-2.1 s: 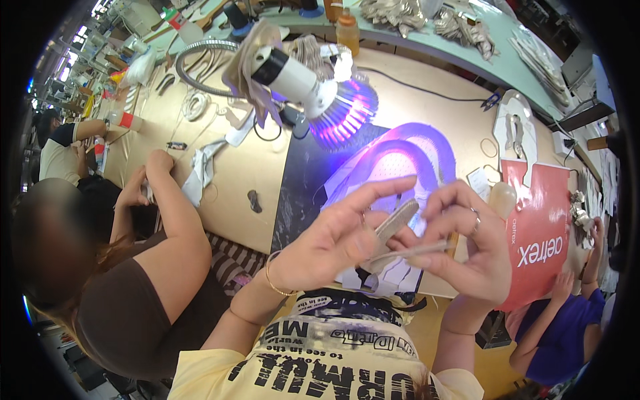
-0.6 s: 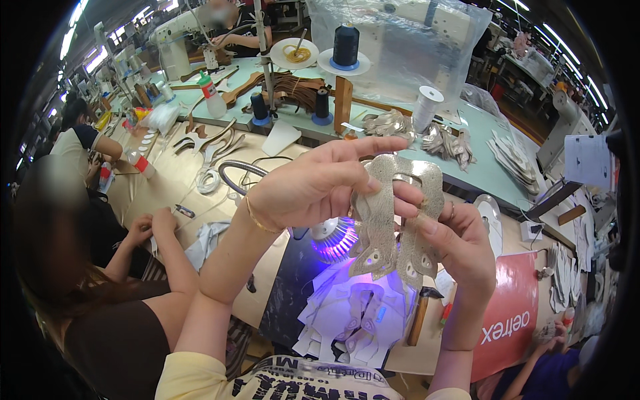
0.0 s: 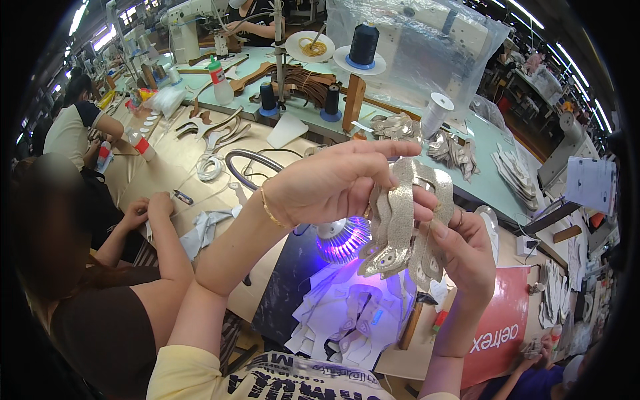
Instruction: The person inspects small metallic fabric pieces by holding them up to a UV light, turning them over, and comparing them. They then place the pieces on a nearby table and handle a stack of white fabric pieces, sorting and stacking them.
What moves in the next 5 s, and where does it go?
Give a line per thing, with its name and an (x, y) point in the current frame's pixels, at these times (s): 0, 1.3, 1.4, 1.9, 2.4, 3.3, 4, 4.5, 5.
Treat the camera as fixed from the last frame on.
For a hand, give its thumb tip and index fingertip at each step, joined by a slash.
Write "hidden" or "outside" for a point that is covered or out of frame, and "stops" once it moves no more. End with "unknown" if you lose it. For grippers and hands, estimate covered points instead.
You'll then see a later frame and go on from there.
bunch of gold U-shaped fabric pieces: (408, 215) (403, 225) (402, 224) (399, 223) (398, 225) (404, 225) stops
left hand: (387, 178)/(414, 155) (378, 175)/(413, 158) (376, 178)/(413, 157) (365, 162)/(415, 154) (365, 163)/(417, 156) (375, 168)/(415, 157) stops
right hand: (438, 222)/(422, 220) (442, 231)/(422, 251) (438, 232)/(419, 249) (445, 231)/(415, 241) (447, 233)/(427, 235) (453, 232)/(428, 229) (453, 223)/(435, 193) stops

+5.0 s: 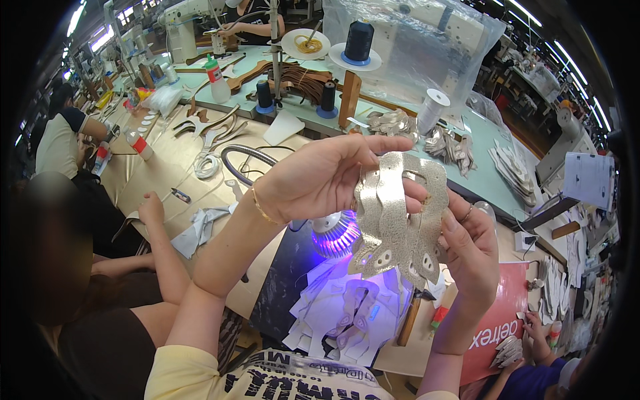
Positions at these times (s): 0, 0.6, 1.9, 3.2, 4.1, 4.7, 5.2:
bunch of gold U-shaped fabric pieces: (400, 215) (402, 215) (408, 212) (405, 194) (385, 194) (388, 196) (387, 186)
left hand: (368, 158)/(406, 149) (371, 161)/(407, 149) (388, 170)/(412, 150) (381, 142)/(416, 139) (372, 138)/(414, 132) (370, 138)/(410, 132) (347, 118)/(390, 110)
right hand: (445, 218)/(429, 184) (444, 218)/(430, 181) (447, 198)/(429, 197) (464, 184)/(461, 166) (445, 215)/(409, 209) (432, 211)/(413, 220) (452, 209)/(424, 200)

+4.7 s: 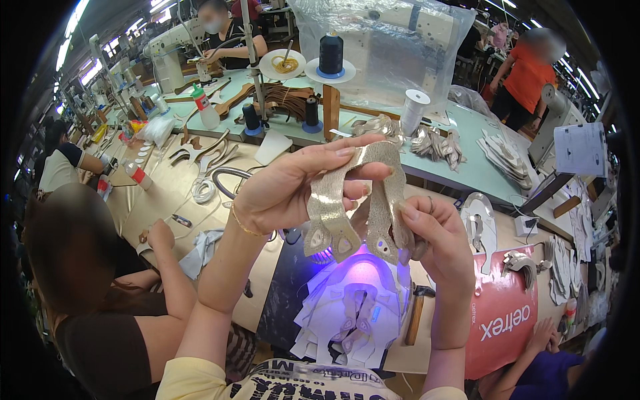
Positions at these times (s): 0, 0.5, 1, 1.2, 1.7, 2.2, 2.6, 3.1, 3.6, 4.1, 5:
bunch of gold U-shaped fabric pieces: (360, 197) (357, 188) (415, 193) (422, 198) (430, 256) (360, 305) (333, 307) (325, 299) (325, 300) (373, 290) (399, 267)
single gold U-shaped fabric piece: (475, 229) (475, 229) (475, 229) (475, 229) (475, 229) (475, 229) (475, 229) (475, 229) (472, 226) (483, 190) (461, 206)
left hand: (333, 146)/(375, 135) (310, 131)/(353, 117) (362, 162)/(375, 133) (394, 194)/(407, 173) (419, 284)/(432, 262) (347, 318)/(354, 308) (320, 306)/(328, 296) (323, 298)/(329, 285) (325, 302)/(328, 281) (372, 296)/(376, 266) (398, 251)/(407, 255)
right hand: (406, 206)/(390, 217) (424, 201)/(397, 196) (475, 179)/(432, 158) (481, 180)/(438, 156) (463, 256)/(436, 250) (380, 316)/(381, 275) (354, 326)/(352, 296) (459, 265)/(459, 253) (468, 223)/(472, 228) (499, 204)/(481, 181) (479, 215)/(455, 203)

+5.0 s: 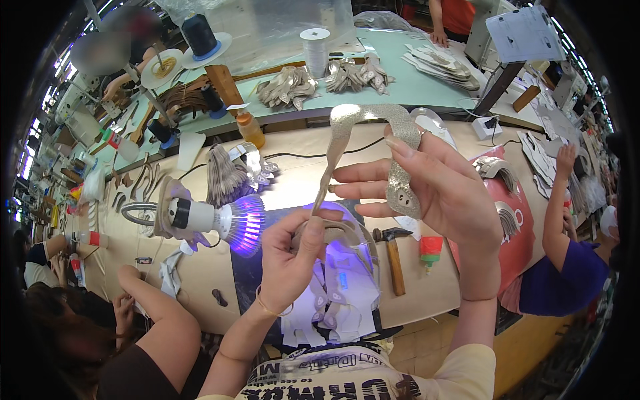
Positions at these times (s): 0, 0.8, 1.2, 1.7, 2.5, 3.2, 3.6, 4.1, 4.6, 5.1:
bunch of gold U-shaped fabric pieces: (330, 233) (355, 275) (353, 272) (353, 273) (352, 271) (353, 273) (354, 275) (357, 279) (356, 249) (355, 233)
single gold U-shaped fabric piece: (372, 135) (383, 164) (377, 166) (377, 168) (377, 176) (378, 175) (379, 175) (385, 179) (389, 132) (388, 83)
left hand: (318, 217)/(338, 215) (335, 258)/(367, 263) (328, 253)/(364, 260) (327, 252)/(364, 258) (331, 254)/(364, 258) (332, 255)/(363, 256) (334, 259)/(364, 256) (337, 264)/(366, 261) (326, 230)/(358, 226) (317, 209)/(358, 203)
right hand: (399, 138)/(365, 134) (420, 171)/(383, 160) (412, 165)/(377, 161) (408, 167)/(379, 154) (402, 177)/(377, 163) (404, 177)/(377, 166) (404, 180)/(381, 161) (411, 183)/(386, 162) (432, 147)/(387, 119) (439, 86)/(380, 62)

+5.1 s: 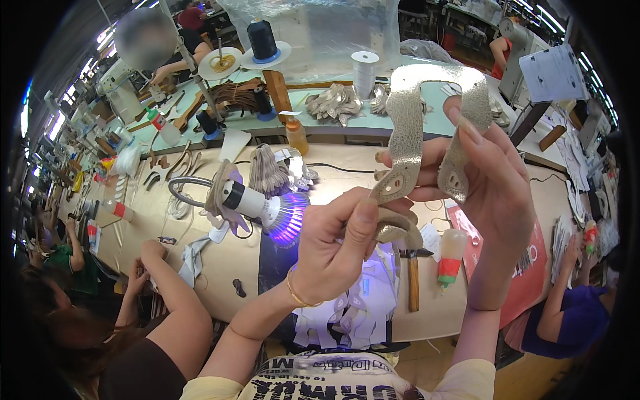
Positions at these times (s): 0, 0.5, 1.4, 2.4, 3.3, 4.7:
bunch of gold U-shaped fabric pieces: (398, 226) (394, 229) (407, 251) (406, 293) (375, 273) (451, 295)
single gold U-shaped fabric piece: (435, 112) (431, 114) (450, 151) (459, 203) (557, 246) (560, 188)
left hand: (373, 201)/(401, 205) (368, 204)/(396, 208) (383, 227)/(406, 229) (388, 272)/(412, 271) (369, 261)/(379, 251) (459, 297)/(457, 291)
right hand: (472, 118)/(431, 95) (467, 123)/(421, 93) (480, 162)/(439, 137) (486, 220)/(452, 190) (567, 242)/(565, 234) (565, 183)/(563, 183)

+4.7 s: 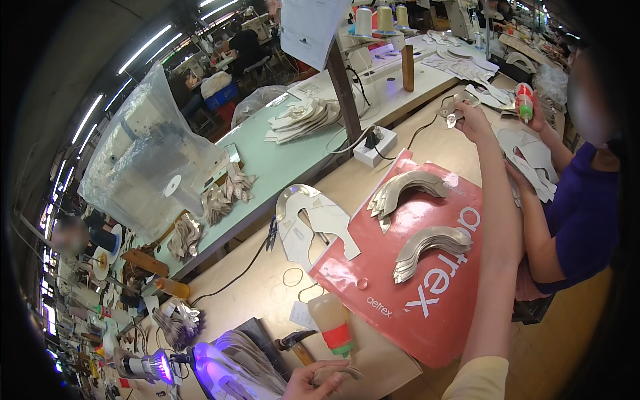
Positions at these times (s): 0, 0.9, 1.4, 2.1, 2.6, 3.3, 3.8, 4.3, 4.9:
bunch of gold U-shaped fabric pieces: (335, 373) (321, 362) (289, 358) hidden hidden hidden hidden (277, 342) (237, 363)
single gold U-shaped fabric piece: (453, 110) (326, 130) (226, 158) (246, 127) (249, 124) (249, 125) (246, 120) (233, 113) (233, 113)
left hand: (343, 373)/(350, 360) (328, 361)/(335, 353) (297, 361)/(308, 354) (259, 357)/(278, 340) (254, 350)/(272, 330) (251, 358)/(267, 336) (268, 349)/(281, 329) (275, 346)/(285, 331) (250, 373)/(241, 346)
right hand: (454, 100)/(452, 100) (358, 136)/(364, 131) (267, 151)/(274, 152) (284, 109)/(284, 111) (291, 103)/(288, 104) (293, 101)/(287, 103) (288, 100)/(288, 102) (291, 108)/(294, 111) (298, 236)/(300, 221)

